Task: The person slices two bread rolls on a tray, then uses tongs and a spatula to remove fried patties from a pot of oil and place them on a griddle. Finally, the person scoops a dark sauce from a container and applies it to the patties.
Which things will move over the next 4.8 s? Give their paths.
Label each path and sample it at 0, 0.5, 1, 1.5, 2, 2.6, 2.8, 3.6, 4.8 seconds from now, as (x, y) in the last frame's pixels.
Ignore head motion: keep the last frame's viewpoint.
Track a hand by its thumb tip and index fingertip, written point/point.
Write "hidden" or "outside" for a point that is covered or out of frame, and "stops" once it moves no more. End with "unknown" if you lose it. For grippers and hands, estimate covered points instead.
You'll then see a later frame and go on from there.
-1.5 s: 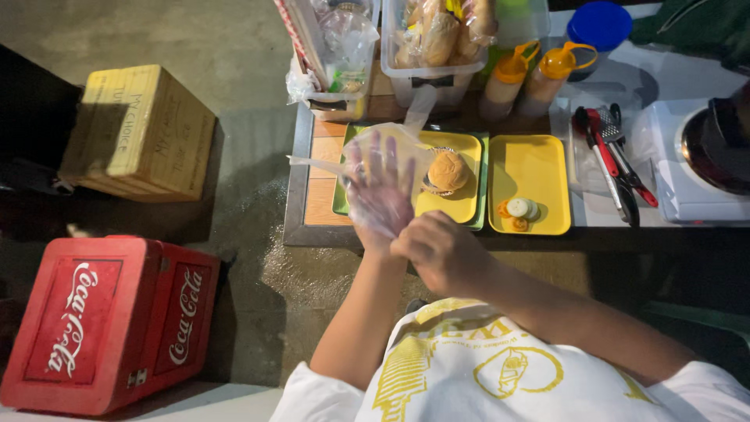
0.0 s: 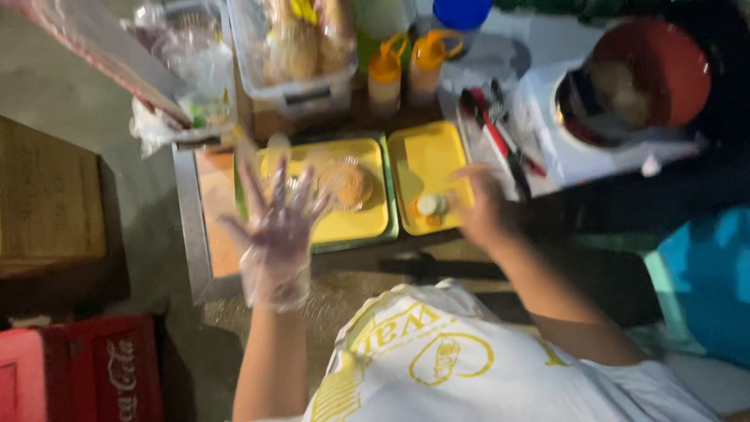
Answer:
long black serrated knife: (507, 158) (507, 158) (494, 125) (489, 154) (506, 137) (559, 199) (597, 218) (339, 151) (416, 232)
round bread roll: (349, 184) (349, 184) (349, 184) (349, 184) (349, 184) (349, 184) (349, 184) (349, 184) (296, 199)
left hand: (217, 222)/(245, 164) (300, 198)/(326, 167) (462, 156)/(460, 141) (469, 158)/(468, 144) (477, 162)/(471, 140) (472, 154)/(469, 138) (457, 146)/(456, 135) (270, 181)/(287, 139) (320, 208)/(303, 186)
right hand: (450, 195)/(457, 176) (496, 177)/(515, 149) (471, 165)/(484, 155) (474, 193)/(503, 157) (514, 180)/(519, 156) (605, 241)/(611, 210) (654, 271)/(654, 234) (351, 264)/(355, 234) (427, 290)/(439, 276)

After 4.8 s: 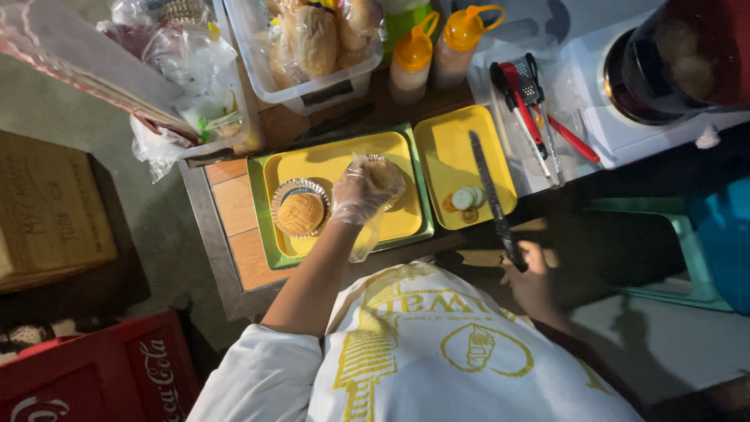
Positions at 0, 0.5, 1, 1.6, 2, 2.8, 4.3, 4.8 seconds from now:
long black serrated knife: (495, 202) (475, 187) (389, 175) (373, 175) (369, 181) (386, 183) (367, 155) (380, 152)
round bread roll: (380, 178) (374, 171) (359, 173) (343, 167) (346, 158) (348, 152) (356, 137) (376, 155)
left hand: (403, 186)/(376, 165) (390, 186)/(362, 160) (332, 201)/(329, 153) (293, 173)/(319, 153) (299, 162)/(318, 142) (298, 145)/(318, 128) (310, 123)/(337, 122) (320, 132)/(350, 136)
right hand: (503, 259)/(514, 245) (493, 249)/(500, 230) (450, 236)/(436, 197) (432, 244)/(419, 204) (433, 245)/(422, 207) (431, 243)/(427, 208) (412, 235)/(412, 199) (425, 233)/(420, 193)

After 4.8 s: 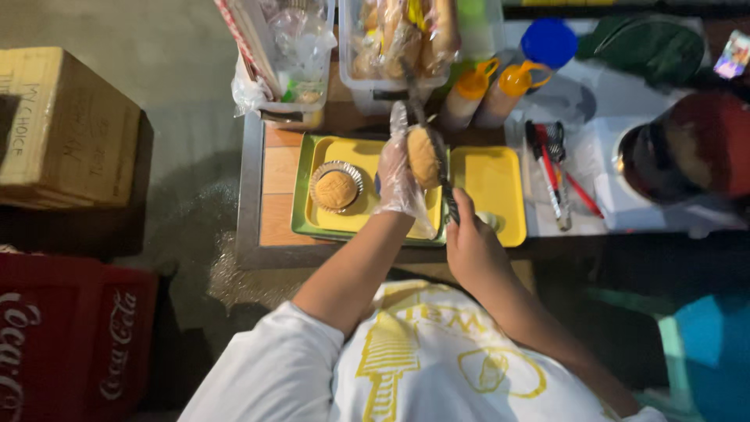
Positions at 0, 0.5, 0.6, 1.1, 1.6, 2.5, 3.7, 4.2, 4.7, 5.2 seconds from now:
long black serrated knife: (436, 147) (425, 159) (430, 192) (427, 178) (418, 191) (415, 195) (455, 177) (419, 170) (336, 157) (341, 159)
round bread roll: (424, 156) (416, 148) (412, 151) (419, 157) (390, 181) (401, 174) (367, 163) stops
round bread roll: (335, 189) (335, 189) (335, 189) (335, 189) (335, 189) (335, 189) (310, 165) (313, 164) (290, 147) (290, 135)
left hand: (394, 113)/(415, 127) (384, 123)/(403, 125) (375, 122)/(403, 121) (382, 136)/(415, 128) (350, 147)/(408, 140) (362, 163)/(402, 145) (330, 180)/(316, 167) (347, 182)/(325, 156) (293, 152)/(319, 146) (297, 135)/(326, 129)
right hand: (450, 229)/(457, 193) (446, 234)/(452, 197) (452, 251)/(457, 210) (452, 232)/(452, 200) (464, 253)/(437, 213) (456, 260)/(444, 220) (457, 251)/(466, 214) (420, 242)/(430, 205) (365, 231)/(363, 190) (367, 232)/(372, 196)

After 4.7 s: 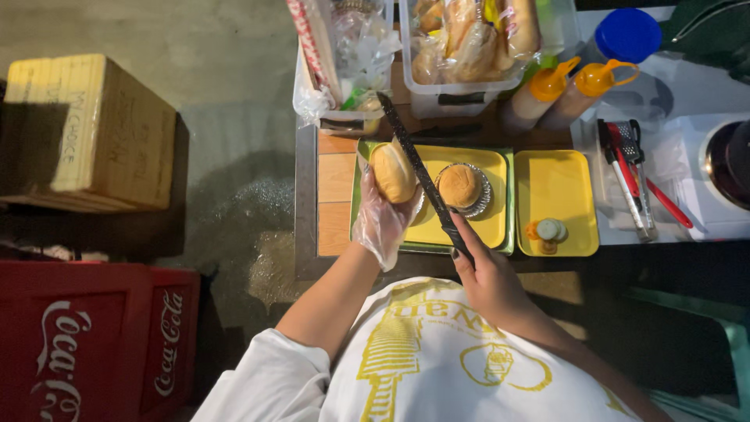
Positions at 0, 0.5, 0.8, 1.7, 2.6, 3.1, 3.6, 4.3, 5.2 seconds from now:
long black serrated knife: (427, 178) (425, 179) (431, 177) (405, 145) (403, 152) (407, 171) (438, 244) (515, 231) (591, 170)
round bread roll: (394, 172) (401, 164) (404, 160) (395, 154) (401, 148) (406, 159) (362, 147) (374, 193) (421, 193)
left hand: (366, 168)/(390, 161) (374, 151)/(399, 144) (378, 147)/(400, 143) (369, 137)/(387, 131) (375, 136)/(397, 129) (380, 138)/(406, 134) (339, 128)/(353, 128) (371, 173)/(361, 162) (451, 185)/(430, 162)
right hand: (455, 256)/(456, 214) (452, 255)/(458, 218) (454, 256)/(462, 221) (428, 230)/(435, 191) (423, 226)/(428, 189) (421, 230)/(425, 196) (477, 300)/(470, 263) (546, 298)/(540, 268) (591, 209)/(601, 185)

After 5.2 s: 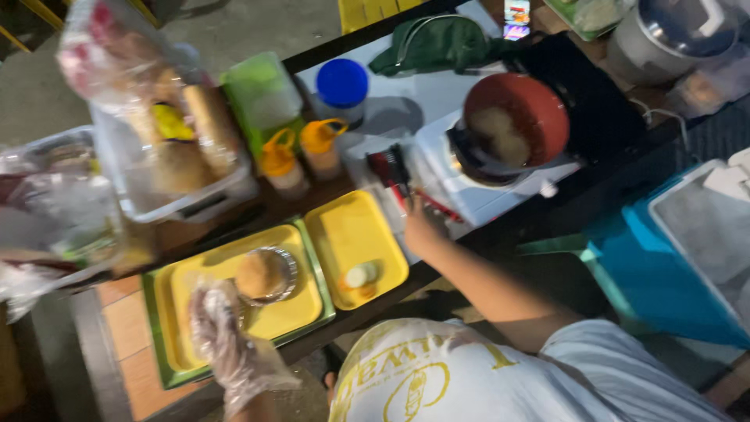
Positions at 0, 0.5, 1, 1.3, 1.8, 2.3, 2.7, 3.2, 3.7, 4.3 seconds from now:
long black serrated knife: (402, 182) (413, 186) (410, 203) (410, 203) (410, 203) (407, 213) (396, 205) (391, 201) (389, 206) (381, 208)
red silicone spatula: (437, 206) (437, 206) (437, 197) (431, 203) (433, 211) (433, 211) (419, 202) (427, 200) (571, 118) (553, 93)
metal tongs with black tips: (389, 178) (389, 178) (389, 178) (389, 178) (389, 178) (397, 204) (396, 209) (397, 210) (388, 207) (397, 191)
small red silicone brush: (386, 178) (386, 178) (386, 178) (386, 178) (386, 178) (386, 178) (379, 182) (380, 184) (376, 191) (377, 183)
left hand: (220, 298)/(199, 281) (369, 218)/(357, 212) (395, 212)/(369, 196) (407, 232)/(389, 222) (407, 229)/(399, 223) (408, 244)/(395, 226) (410, 241)/(405, 236) (399, 240)/(403, 244) (402, 260)/(389, 241) (402, 246)/(366, 233)
right hand: (410, 220)/(408, 195) (424, 231)/(420, 197) (462, 224)/(457, 214) (428, 234)/(426, 222) (422, 238)/(421, 211) (415, 242)/(416, 218) (433, 233)/(425, 215) (454, 222)/(450, 200) (637, 133)/(635, 118) (591, 79)/(595, 75)

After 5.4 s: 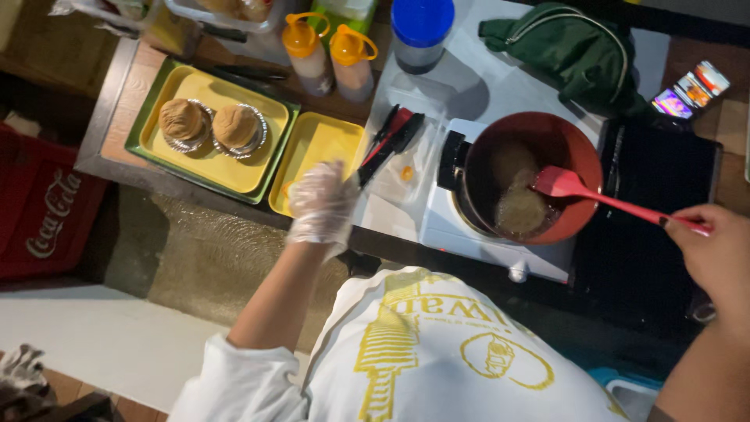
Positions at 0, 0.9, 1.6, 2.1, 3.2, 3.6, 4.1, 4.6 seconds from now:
red silicone spatula: (615, 203) (624, 205) (623, 205) (631, 209) (624, 207) (611, 198) (598, 183) (584, 193)
metal tongs with black tips: (381, 150) (381, 159) (387, 141) (341, 113) (438, 46) (425, 14) (378, 57) (454, 175)
left hand: (350, 180)/(337, 166) (342, 193)/(352, 192) (334, 158)/(330, 169) (264, 128)/(271, 149) (415, 160)/(410, 133) (418, 112)/(429, 102) (348, 157)/(359, 154) (401, 181)/(401, 150)
right hand: (669, 223)/(677, 224) (679, 239)/(687, 236) (676, 234)/(684, 231) (684, 243)/(692, 237) (674, 228)/(681, 223) (671, 219)/(673, 213) (649, 202)/(652, 192) (629, 203)/(632, 193)

